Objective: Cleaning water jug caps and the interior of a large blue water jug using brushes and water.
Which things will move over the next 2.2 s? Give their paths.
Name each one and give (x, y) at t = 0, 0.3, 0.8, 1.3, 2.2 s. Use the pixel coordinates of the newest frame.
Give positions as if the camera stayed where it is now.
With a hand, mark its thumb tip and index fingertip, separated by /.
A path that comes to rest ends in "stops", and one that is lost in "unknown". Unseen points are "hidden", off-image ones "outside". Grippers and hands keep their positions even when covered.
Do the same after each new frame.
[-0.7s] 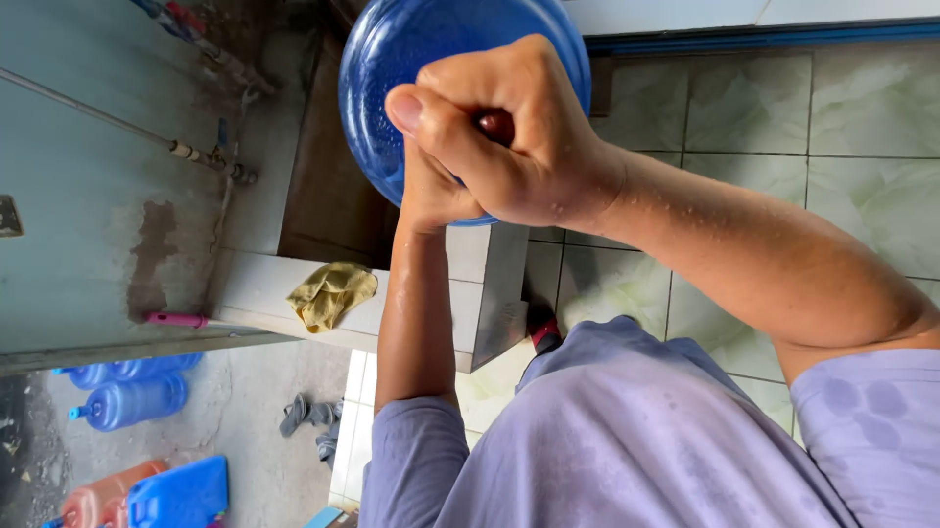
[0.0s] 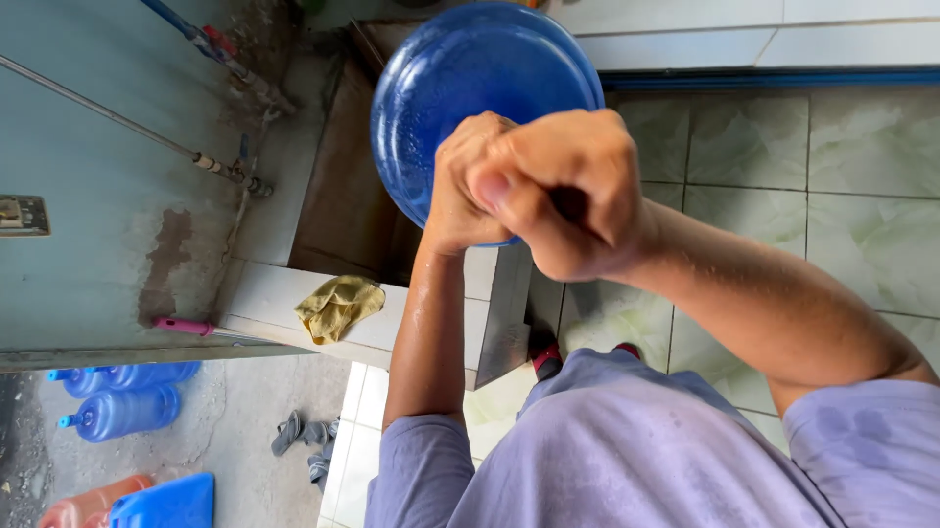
brush with reddish-brown handle: (567, 202) (545, 188) (541, 167) (575, 204) (573, 208)
left hand: (539, 197)/(517, 163) (540, 179)/(521, 151) (539, 207)/(531, 162) (540, 199)/(528, 169) (556, 173)/(534, 136)
right hand: (486, 178)/(494, 198) (471, 191)/(525, 196) (466, 193)/(487, 211) (495, 183)/(516, 208) (516, 181)/(547, 207)

